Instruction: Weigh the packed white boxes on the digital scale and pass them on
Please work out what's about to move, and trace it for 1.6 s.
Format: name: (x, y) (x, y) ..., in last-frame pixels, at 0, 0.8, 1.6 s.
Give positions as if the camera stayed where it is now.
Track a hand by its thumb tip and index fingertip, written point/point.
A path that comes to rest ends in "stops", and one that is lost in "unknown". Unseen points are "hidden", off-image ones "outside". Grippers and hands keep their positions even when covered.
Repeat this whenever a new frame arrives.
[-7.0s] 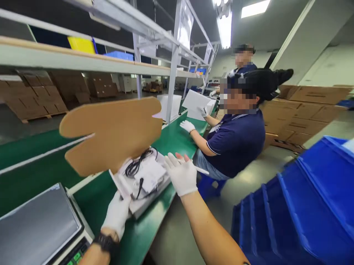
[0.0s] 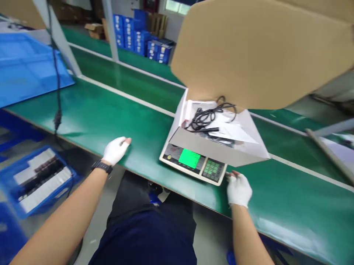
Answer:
white box with open brown lid, cable and leaflet: (218, 131) (218, 131) (208, 129)
white pen: hidden outside (194, 81)
left hand: (130, 138)/(128, 143) (147, 101)/(148, 108) (185, 61)/(183, 79)

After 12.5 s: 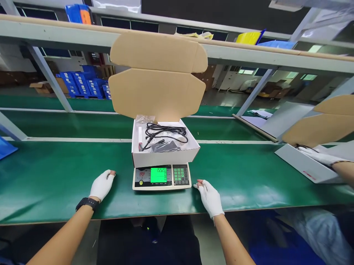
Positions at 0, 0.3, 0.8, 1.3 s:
white pen: (198, 185) (228, 171) (146, 121) (138, 117)
left hand: (114, 171)/(115, 174) (115, 162)/(114, 168) (114, 151)/(114, 156) (116, 117)/(124, 122)
right hand: (199, 181)/(197, 179) (213, 159)/(206, 166) (138, 114)/(135, 116) (131, 115)/(136, 118)

